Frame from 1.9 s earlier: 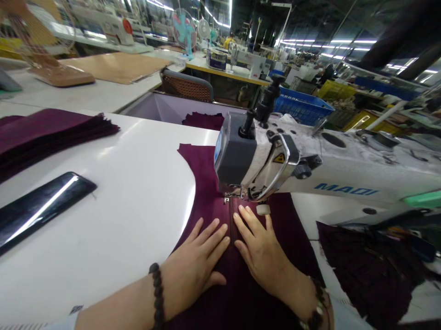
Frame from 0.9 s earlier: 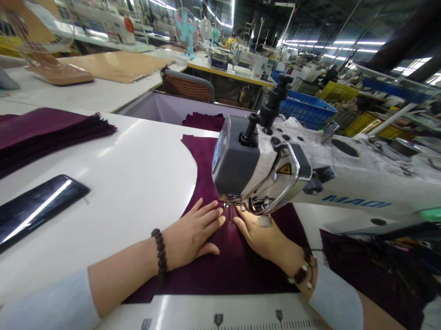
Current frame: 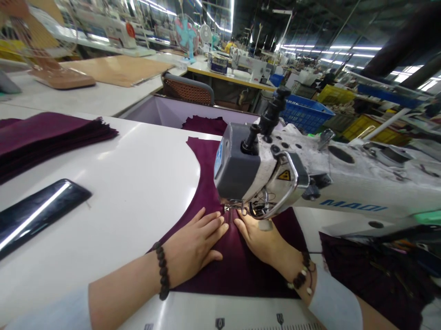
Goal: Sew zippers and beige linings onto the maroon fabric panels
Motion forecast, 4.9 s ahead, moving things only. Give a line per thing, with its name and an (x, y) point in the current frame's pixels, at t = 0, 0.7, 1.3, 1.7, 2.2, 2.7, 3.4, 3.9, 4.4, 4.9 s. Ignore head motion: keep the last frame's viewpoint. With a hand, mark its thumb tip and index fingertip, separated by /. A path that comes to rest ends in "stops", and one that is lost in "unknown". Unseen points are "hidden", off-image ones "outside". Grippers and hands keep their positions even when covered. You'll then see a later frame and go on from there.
maroon fabric panel with sewn zipper: (232, 231) (231, 223) (232, 220) (232, 220) (233, 223) (245, 238) (238, 257) stops
left hand: (223, 255)/(230, 227) (225, 243)/(231, 218) (226, 240)/(231, 216) (225, 239)/(229, 217) (223, 238)/(229, 217) (204, 208)/(212, 204) (234, 247)/(224, 214) (236, 248)/(225, 212) (237, 242)/(226, 210) (236, 241)/(224, 211)
right hand: (237, 220)/(233, 215) (240, 212)/(235, 215) (241, 210)/(234, 210) (243, 212)/(235, 212) (243, 215)/(235, 213) (226, 268)/(232, 238) (238, 233)/(232, 211) (239, 231)/(230, 212) (239, 226)/(230, 211) (238, 224)/(230, 211)

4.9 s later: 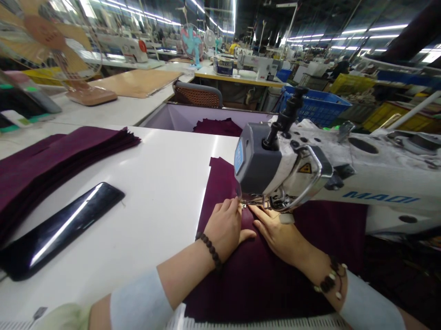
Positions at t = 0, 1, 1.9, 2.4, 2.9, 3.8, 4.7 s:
maroon fabric panel with sewn zipper: (260, 252) (258, 254) (256, 263) (248, 245) (252, 234) (268, 262) (266, 261)
left hand: (255, 236)/(241, 208) (241, 248)/(233, 215) (231, 269)/(221, 227) (219, 314)/(217, 246) (232, 297)/(231, 239) (254, 320)/(263, 255) (257, 322)/(263, 257)
right hand: (256, 220)/(247, 208) (269, 238)/(263, 217) (278, 254)/(272, 228) (288, 242)/(280, 219) unknown

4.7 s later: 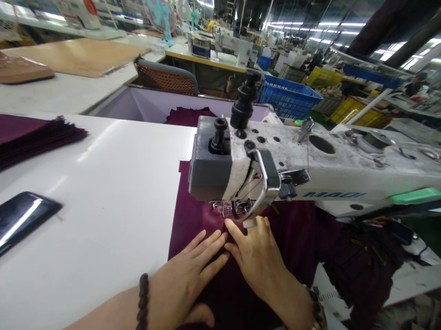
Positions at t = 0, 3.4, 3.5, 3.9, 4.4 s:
beige lining piece: hidden hidden outside (252, 264) (247, 258)

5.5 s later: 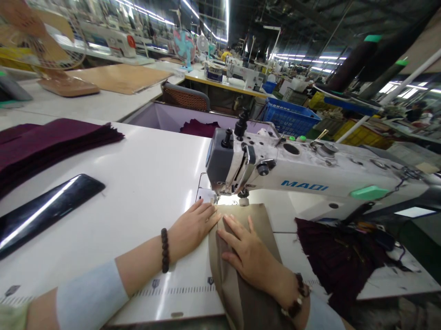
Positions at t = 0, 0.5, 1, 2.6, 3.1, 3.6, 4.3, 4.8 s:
beige lining piece: (247, 261) (242, 251) (241, 255) hidden hidden (241, 255) (243, 257) (247, 271)
maroon zipper: hidden hidden hidden hidden hidden (268, 227) (217, 251) (217, 267)
left hand: (212, 225)/(222, 215) (215, 214)/(215, 207) (224, 318)/(231, 312) unknown
right hand: (225, 252)/(218, 231) (224, 233)/(219, 212) (222, 233)/(219, 211) (374, 277)/(353, 259) (377, 277)/(360, 262) (278, 247)/(267, 242) (217, 232)/(213, 224) (223, 246)/(216, 223)

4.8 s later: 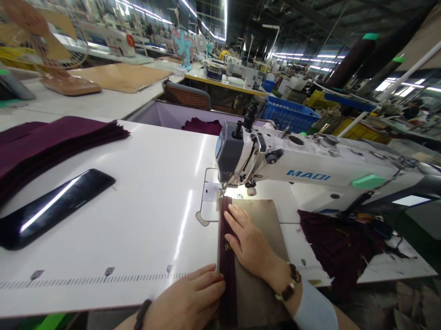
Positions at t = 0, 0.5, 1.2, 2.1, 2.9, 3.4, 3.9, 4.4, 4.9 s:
beige lining piece: (255, 255) (256, 251) (260, 244) (256, 214) (260, 219) (260, 234) (266, 219) (265, 222) (264, 225)
maroon zipper: (227, 252) (227, 252) (230, 242) (226, 231) (228, 233) (229, 237) (226, 210) (227, 207) (227, 204)
maroon fabric panel with slit: (52, 140) (52, 140) (52, 140) outside outside (136, 215) (167, 223) (203, 214) (209, 231)
right hand: (231, 235)/(224, 213) (230, 233)/(223, 213) (232, 224)/(225, 203) stops

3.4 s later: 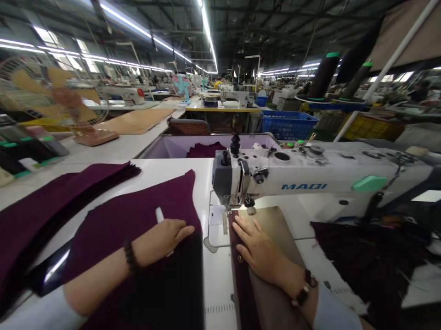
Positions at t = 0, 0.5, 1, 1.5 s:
beige lining piece: (272, 257) (276, 238) (276, 242) (275, 245)
maroon zipper: (240, 264) (234, 233) (235, 230) (235, 227)
maroon fabric panel with slit: (145, 252) (174, 256) (197, 246) (193, 264)
left hand: (189, 227)/(184, 236) outside/(219, 294) (206, 291)/(222, 266) (222, 294)/(240, 276)

